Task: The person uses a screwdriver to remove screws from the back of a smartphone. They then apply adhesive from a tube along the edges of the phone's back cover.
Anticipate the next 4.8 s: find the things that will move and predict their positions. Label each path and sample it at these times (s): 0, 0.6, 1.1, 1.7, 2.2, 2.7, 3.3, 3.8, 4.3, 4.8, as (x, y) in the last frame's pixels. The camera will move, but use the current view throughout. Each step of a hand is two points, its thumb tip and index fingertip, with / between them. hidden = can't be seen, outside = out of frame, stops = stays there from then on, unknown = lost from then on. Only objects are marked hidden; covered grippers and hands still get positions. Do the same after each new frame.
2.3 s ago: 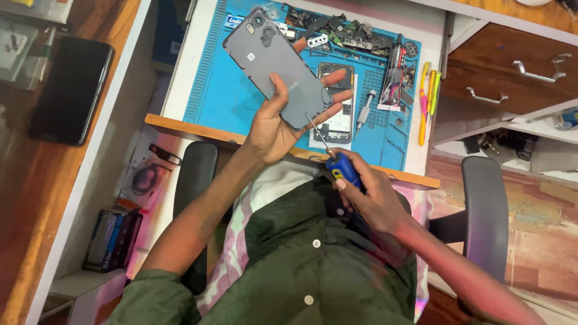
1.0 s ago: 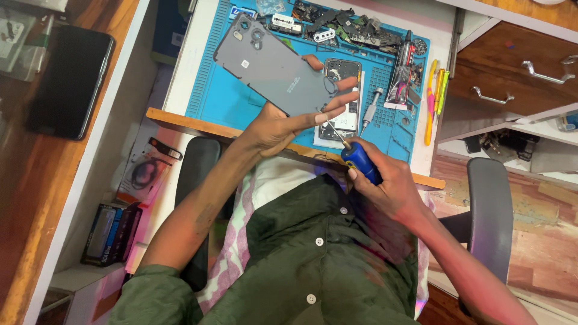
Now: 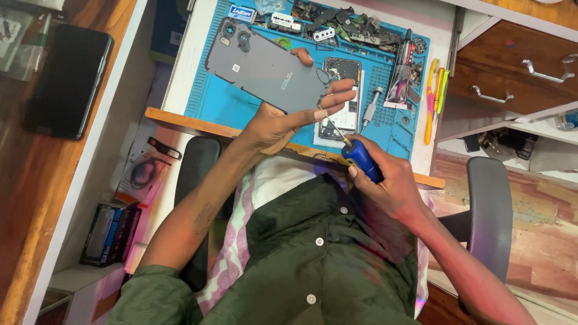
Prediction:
gray phone back cover: (267, 68) (267, 73) (270, 78) (275, 71) (276, 79) (276, 82) (276, 80) (276, 77) (279, 76) (283, 79)
blue electric screwdriver tool: (361, 160) (361, 157) (362, 155) (368, 152) (369, 151) (368, 152) (369, 150) (373, 150) (376, 147) (366, 154)
left hand: (321, 116)/(310, 66) (325, 112)/(310, 71) (333, 108)/(319, 72) (320, 88)/(342, 85) (320, 89)/(344, 82) (322, 91)/(344, 83) (318, 87)/(343, 82) (319, 88)/(345, 87) (322, 90)/(346, 87) (332, 102)/(346, 75)
right hand: (349, 168)/(352, 136) (349, 164)/(353, 134) (348, 161)/(356, 132) (353, 158)/(363, 128) (355, 156)/(366, 124) (353, 158)/(364, 127) (355, 155)/(367, 122) (362, 158)/(368, 128) (362, 153)/(373, 123) (352, 160)/(362, 127)

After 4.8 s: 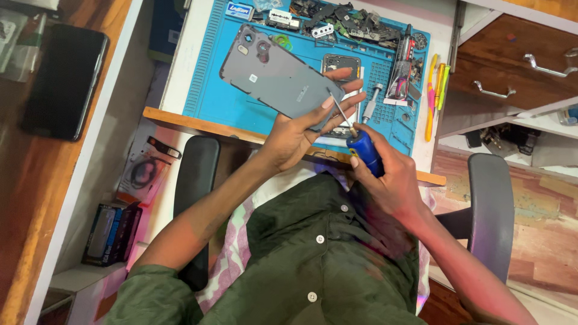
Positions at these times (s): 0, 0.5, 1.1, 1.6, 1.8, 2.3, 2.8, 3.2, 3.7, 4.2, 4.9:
gray phone back cover: (280, 77) (272, 89) (268, 92) (273, 86) (286, 76) (305, 75) (306, 76) (311, 82) (315, 84) (318, 85) (323, 89)
blue electric screwdriver tool: (365, 152) (359, 149) (360, 150) (367, 152) (392, 143) (384, 149) (381, 147) (381, 146) stops
left hand: (330, 100)/(344, 72) (332, 99)/(334, 72) (329, 102)/(324, 85) (317, 86)/(327, 75) (315, 88)/(323, 60) (300, 75)/(354, 83) (314, 82)/(351, 91) (322, 91)/(352, 90) (330, 98)/(356, 88) (331, 99)/(358, 77) (337, 103)/(361, 84)
right hand: (351, 158)/(360, 125) (346, 154)/(357, 126) (348, 156)/(354, 127) (354, 159)/(361, 135) (377, 148)/(390, 120) (373, 160)/(376, 125) (370, 157)/(374, 124) (369, 155)/(374, 123) (367, 154)/(374, 121) (367, 153)/(374, 120) (369, 150)/(376, 116)

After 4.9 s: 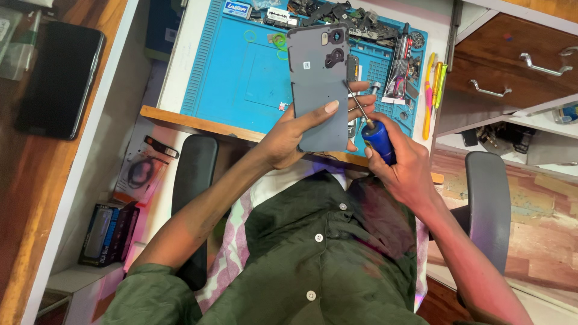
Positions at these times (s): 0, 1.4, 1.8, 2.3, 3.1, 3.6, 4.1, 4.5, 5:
gray phone back cover: (320, 88) (321, 92) (326, 95) (328, 98) (368, 125) (416, 98) (353, 134) (329, 129) (314, 119)
blue electric screwdriver tool: (379, 141) (383, 140) (382, 139) (390, 141) (412, 143) (458, 128) (405, 148) (396, 144) (373, 152)
left hand: (333, 101)/(358, 82) (333, 103)/(358, 73) (336, 107)/(361, 76) (343, 119)/(364, 92) (359, 127)/(359, 119) (188, 63)/(198, 55) (319, 92)/(347, 70) (344, 120)/(352, 101) (330, 111)/(339, 78)
right hand: (366, 148)/(373, 114) (369, 146)/(378, 113) (367, 144)/(378, 111) (376, 144)/(383, 116) (379, 142)/(406, 118) (427, 120)/(460, 98) (374, 146)/(399, 121) (370, 143)/(384, 119) (364, 162)/(365, 128)

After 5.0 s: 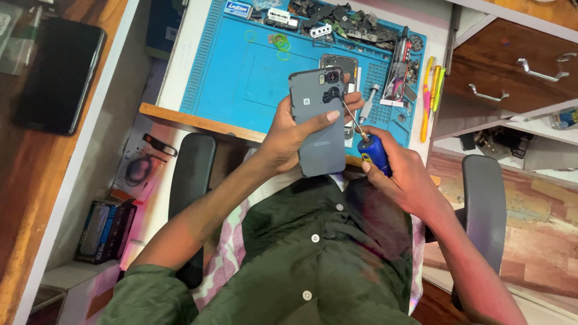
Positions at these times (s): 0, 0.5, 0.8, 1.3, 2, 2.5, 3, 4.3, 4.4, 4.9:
blue electric screwdriver tool: (375, 154) (361, 157) (359, 158) (360, 159) (362, 167) (364, 158) (371, 156) (373, 150) stops
left hand: (334, 113)/(343, 81) (333, 112)/(336, 88) (333, 111)/(337, 87) (334, 112)/(337, 85) (333, 108)/(336, 84) (335, 109)/(336, 82) (334, 112)/(337, 88) (340, 116)/(352, 88) stops
right hand: (366, 165)/(367, 131) (353, 165)/(353, 136) (350, 167)/(352, 138) (350, 167)/(352, 137) (356, 169)/(344, 142) (355, 162)/(349, 137) (360, 166)/(360, 138) (362, 158)/(368, 127) stops

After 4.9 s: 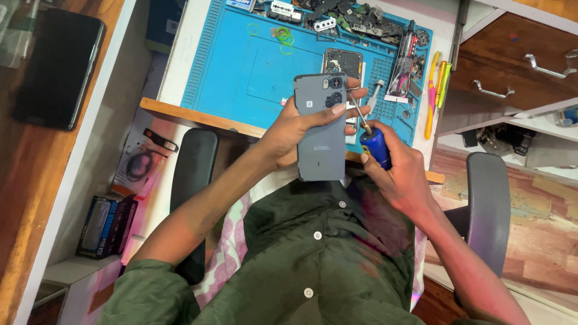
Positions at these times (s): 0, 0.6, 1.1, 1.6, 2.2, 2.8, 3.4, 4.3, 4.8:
gray phone back cover: (321, 126) (323, 132) (319, 125) (322, 128) (323, 130) (324, 128) (323, 129) (320, 133) (332, 149)
blue electric screwdriver tool: (376, 147) (381, 148) (380, 149) (380, 147) (381, 146) (377, 149) (378, 148) (388, 148) (404, 140)
left hand: (341, 108)/(354, 83) (343, 113)/(356, 78) (340, 104)/(353, 74) (344, 114)/(356, 79) (344, 113)/(356, 82) (343, 111)/(355, 78) (344, 108)/(356, 78) (342, 114)/(358, 89) (356, 133)/(376, 107)
right hand: (365, 154)/(370, 124) (373, 158)/(377, 122) (370, 161)/(374, 125) (369, 156)/(373, 123) (371, 155)/(376, 122) (368, 157)/(372, 126) (368, 157)/(372, 126) (376, 155)/(382, 120) (390, 142)/(397, 110)

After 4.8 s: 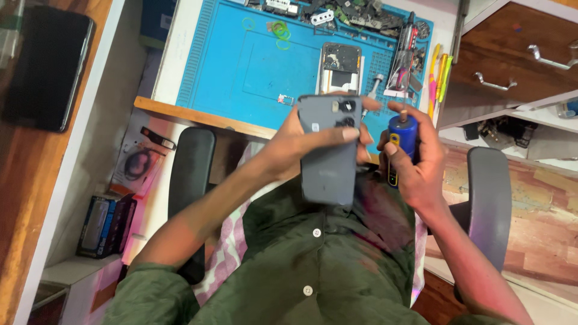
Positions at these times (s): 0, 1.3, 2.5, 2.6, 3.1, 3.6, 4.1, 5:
gray phone back cover: (329, 149) (355, 157) (327, 129) (327, 128) (329, 131) stops
blue electric screwdriver tool: (402, 139) (419, 133) (384, 150) (383, 150) (382, 151) (381, 150) (379, 148) (376, 148)
left hand: (353, 133)/(373, 106) (402, 198)/(412, 134) (355, 93)/(372, 87) (355, 92)/(371, 85) (356, 94)/(374, 87) (356, 100)/(370, 93) (351, 96)/(364, 87) (354, 97)/(361, 88)
right hand: (388, 141)/(395, 108) (406, 136)/(419, 102) (371, 158)/(378, 121) (371, 158)/(377, 123) (371, 160)/(377, 123) (371, 158)/(376, 122) (368, 155)/(374, 121) (360, 155)/(372, 122)

